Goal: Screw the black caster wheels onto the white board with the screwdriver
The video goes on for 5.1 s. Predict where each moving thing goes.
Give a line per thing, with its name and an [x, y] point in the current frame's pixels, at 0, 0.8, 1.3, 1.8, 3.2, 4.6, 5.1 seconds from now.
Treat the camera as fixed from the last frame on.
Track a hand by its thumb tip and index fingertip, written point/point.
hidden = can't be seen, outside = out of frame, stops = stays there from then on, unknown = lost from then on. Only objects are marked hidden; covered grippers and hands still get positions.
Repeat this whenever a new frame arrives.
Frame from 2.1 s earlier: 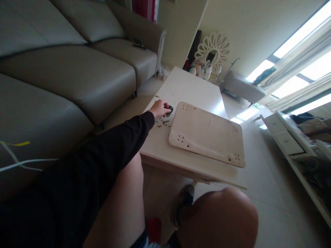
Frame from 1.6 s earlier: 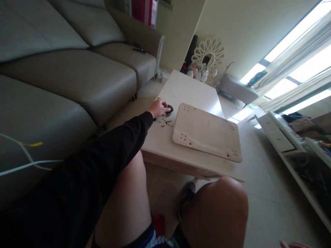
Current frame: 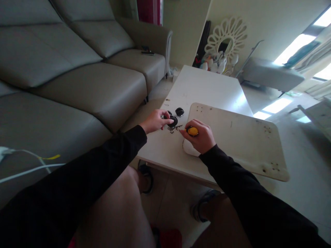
yellow and black screwdriver: [191, 130] [239, 124] [263, 134] [268, 135] [269, 136] [272, 138] [264, 138]
black caster wheel: [172, 121] [178, 127] [202, 141] [199, 140] [194, 142] [197, 141] [197, 140]
small dark screw: hidden [201, 134] [219, 141] [223, 143] [228, 146] [233, 149] [229, 150]
left hand: [173, 122]/[169, 120] [179, 128]/[174, 125] [198, 145]/[196, 142] [199, 144]/[197, 139] [191, 149]/[196, 141] [197, 150]/[195, 139] [195, 148]/[196, 137]
right hand: [179, 131]/[185, 132] [259, 103]/[253, 115] [288, 114]/[279, 125] [294, 113]/[288, 127] [290, 115]/[286, 127] [315, 110]/[285, 127] [285, 113]/[277, 128]

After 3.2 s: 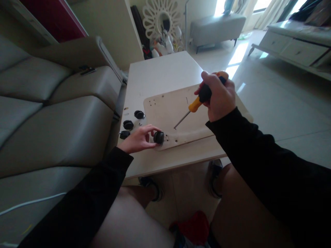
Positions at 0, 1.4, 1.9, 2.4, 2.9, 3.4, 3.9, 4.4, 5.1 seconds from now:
yellow and black screwdriver: [200, 99] [199, 102] [197, 104] [196, 103] [194, 103] stops
black caster wheel: [159, 137] [163, 134] [162, 133] [162, 134] [163, 135] [163, 135] [164, 135] stops
small dark screw: [175, 129] [176, 130] [175, 133] [173, 131] [168, 133] stops
left hand: [159, 145]/[162, 134] [166, 142]/[160, 133] [164, 141]/[160, 130] [163, 138]/[159, 126] [170, 138]/[167, 135] [168, 134]/[164, 135] stops
right hand: [202, 70]/[206, 83] [204, 56]/[205, 84] [194, 71]/[200, 88] [205, 60]/[200, 87] [199, 58]/[197, 88] [204, 58]/[197, 88] [204, 58]/[196, 88] [200, 58]/[197, 89] [200, 57]/[197, 88]

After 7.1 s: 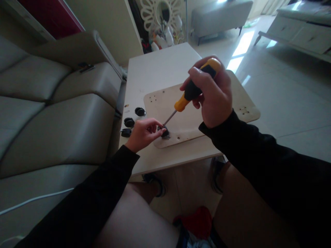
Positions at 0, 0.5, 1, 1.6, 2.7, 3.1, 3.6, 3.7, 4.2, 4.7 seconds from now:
small dark screw: [162, 126] [166, 127] [166, 131] [168, 135] [171, 135] stops
left hand: [165, 130]/[162, 129] [130, 107]/[138, 116] [159, 138]/[164, 122] [160, 139]/[164, 130] stops
right hand: [187, 62]/[196, 75] [193, 61]/[199, 76] [186, 64]/[195, 78] [188, 66]/[196, 80] [184, 69]/[198, 82] [181, 70]/[195, 83] [182, 72]/[194, 84] [182, 72]/[194, 83] [181, 73]/[194, 84] [182, 76]/[193, 84]

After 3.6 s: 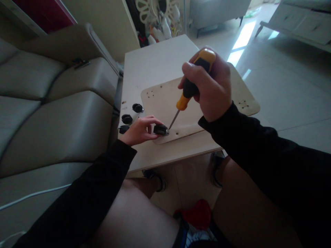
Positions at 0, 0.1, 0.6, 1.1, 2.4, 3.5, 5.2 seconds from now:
yellow and black screwdriver: [187, 94] [187, 94] [187, 95] [187, 95] [185, 97] [173, 108] [166, 115]
right hand: [178, 60]/[191, 73] [178, 59]/[192, 73] [177, 61]/[192, 74] [178, 64]/[190, 74] [175, 65]/[186, 78] [159, 101]/[168, 102] [157, 125]/[153, 121]

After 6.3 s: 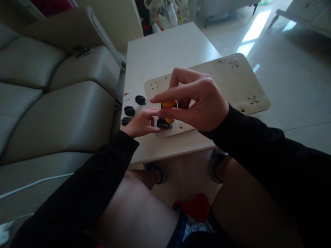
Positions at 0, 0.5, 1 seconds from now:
yellow and black screwdriver: [168, 107] [167, 111] [167, 114]

